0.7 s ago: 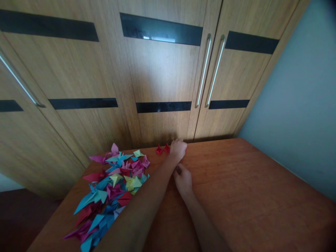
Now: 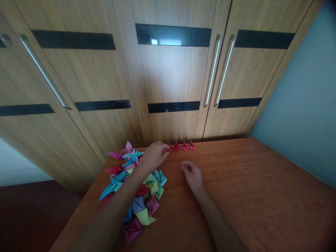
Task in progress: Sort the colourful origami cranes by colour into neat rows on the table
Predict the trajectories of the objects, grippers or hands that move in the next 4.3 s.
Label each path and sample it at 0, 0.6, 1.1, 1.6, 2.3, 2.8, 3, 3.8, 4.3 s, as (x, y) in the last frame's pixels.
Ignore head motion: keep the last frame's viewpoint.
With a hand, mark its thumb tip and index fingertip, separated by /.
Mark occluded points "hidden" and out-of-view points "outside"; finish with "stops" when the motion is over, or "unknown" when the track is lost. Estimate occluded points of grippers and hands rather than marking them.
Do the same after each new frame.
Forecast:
red origami crane: (107, 200) (107, 200) (107, 200) (115, 201) (116, 203) (124, 190) (152, 183) (200, 148) (197, 146)
left hand: (168, 152)/(170, 149) (114, 200)/(117, 192) (102, 208)/(103, 203) (114, 206)/(116, 201) (110, 209)/(115, 202) (115, 191)/(117, 187) (145, 181)/(150, 180) (139, 182)/(145, 175) (138, 182)/(144, 177)
right hand: (185, 167)/(182, 165) (181, 172)/(177, 169) (181, 173)/(177, 170) (181, 173)/(177, 171) (181, 173)/(176, 172) (175, 172)/(173, 170) (164, 183)/(163, 179) (204, 151)/(205, 152) (199, 149)/(202, 150)

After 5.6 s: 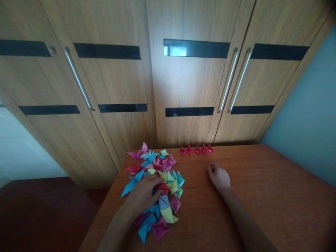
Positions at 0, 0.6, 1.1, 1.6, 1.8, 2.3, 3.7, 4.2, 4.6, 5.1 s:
red origami crane: (163, 188) (166, 189) (168, 178) (179, 189) (181, 192) (194, 168) (218, 149) stops
left hand: (161, 190)/(167, 183) (166, 191)/(172, 188) (166, 184)/(170, 175) (175, 195)/(178, 186) (175, 198)/(180, 192) (175, 187)/(176, 177) (174, 189)/(178, 185) (144, 169)/(146, 166) (159, 176)/(159, 169) (154, 167)/(156, 167)
right hand: (210, 168)/(210, 166) (209, 170)/(208, 167) (199, 171)/(197, 169) (187, 181)/(180, 184) (185, 189)/(183, 190) (203, 170)/(201, 172) (220, 153)/(222, 155) (216, 162)/(217, 164) (209, 169)/(209, 171) (209, 168)/(208, 171)

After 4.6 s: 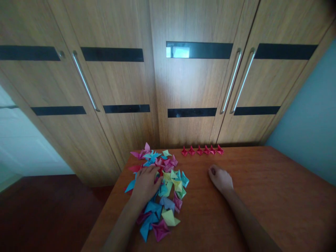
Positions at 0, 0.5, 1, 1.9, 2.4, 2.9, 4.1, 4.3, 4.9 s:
red origami crane: (159, 174) (159, 174) (160, 172) (158, 166) (186, 181) (198, 164) (227, 150) stops
left hand: (161, 176)/(161, 170) (155, 167)/(157, 167) (155, 169)/(157, 171) (154, 166)/(156, 167) (178, 182)/(183, 181) (176, 182)/(180, 179) (176, 184)/(181, 182) (175, 184)/(180, 182) (163, 162)/(167, 158)
right hand: (211, 170)/(211, 172) (211, 170)/(210, 172) (211, 170)/(210, 171) (211, 170)/(210, 172) (196, 175)/(194, 175) (204, 166)/(204, 169) (228, 153)/(231, 155) (229, 153)/(233, 155) (215, 167)/(215, 166)

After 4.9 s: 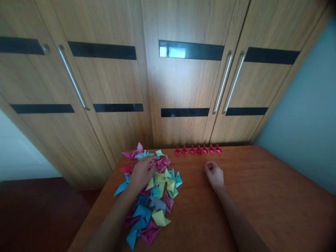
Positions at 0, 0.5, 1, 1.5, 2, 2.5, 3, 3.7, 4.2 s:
red origami crane: hidden hidden hidden (152, 159) (171, 179) (174, 185) (179, 181) (227, 150) (225, 149)
left hand: (155, 163)/(159, 159) (162, 157)/(165, 157) (156, 161)/(160, 163) (150, 152)/(153, 154) (164, 174)/(166, 173) (169, 184)/(172, 182) (170, 184)/(174, 181) (167, 183)/(173, 182) (166, 184)/(172, 182)
right hand: (208, 166)/(207, 166) (207, 167)/(204, 166) (206, 167)/(204, 166) (205, 168)/(203, 167) (188, 174)/(186, 174) (178, 185)/(179, 188) (186, 181)/(186, 184) (229, 153)/(232, 154) (227, 152)/(230, 153)

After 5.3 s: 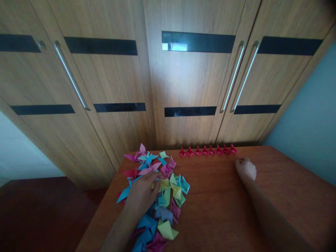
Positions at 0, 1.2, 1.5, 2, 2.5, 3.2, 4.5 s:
yellow origami crane: (158, 192) (158, 192) (158, 192) (158, 192) (159, 187) (183, 195) (192, 159)
left hand: (159, 180)/(163, 175) (151, 185)/(157, 182) (151, 184)/(157, 182) (152, 185)/(157, 183) (152, 182)/(154, 184) (173, 192)/(177, 193) (190, 161)/(189, 163)
right hand: (238, 160)/(240, 160) (211, 175)/(209, 176) (211, 176)/(209, 176) (211, 176)/(209, 176) (211, 176)/(209, 176) (189, 191)/(185, 190) (206, 174)/(201, 173)

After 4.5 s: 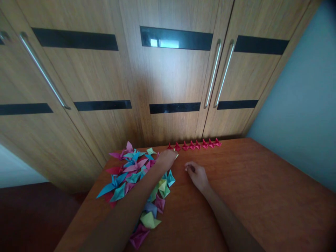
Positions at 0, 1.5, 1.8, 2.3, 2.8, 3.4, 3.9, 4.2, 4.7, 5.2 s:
yellow origami crane: (163, 185) (163, 185) (163, 185) (163, 185) (163, 185) (165, 182) (169, 182) (168, 183) (181, 167) (185, 153)
left hand: (175, 157)/(175, 158) (159, 172)/(164, 173) (155, 164)/(159, 166) (167, 174)/(166, 173) (160, 190)/(161, 187) (155, 184)/(160, 182) (162, 181)/(167, 178) (160, 181)/(165, 179) (175, 170)/(179, 170) (183, 154)/(182, 156)
right hand: (189, 168)/(185, 167) (188, 169)/(184, 169) (188, 170)/(184, 170) (188, 171)/(184, 170) (188, 170)/(184, 170) (182, 172)/(180, 172) (174, 180)/(174, 182) (174, 181)/(174, 184) (188, 164)/(187, 166) (191, 164)/(189, 166)

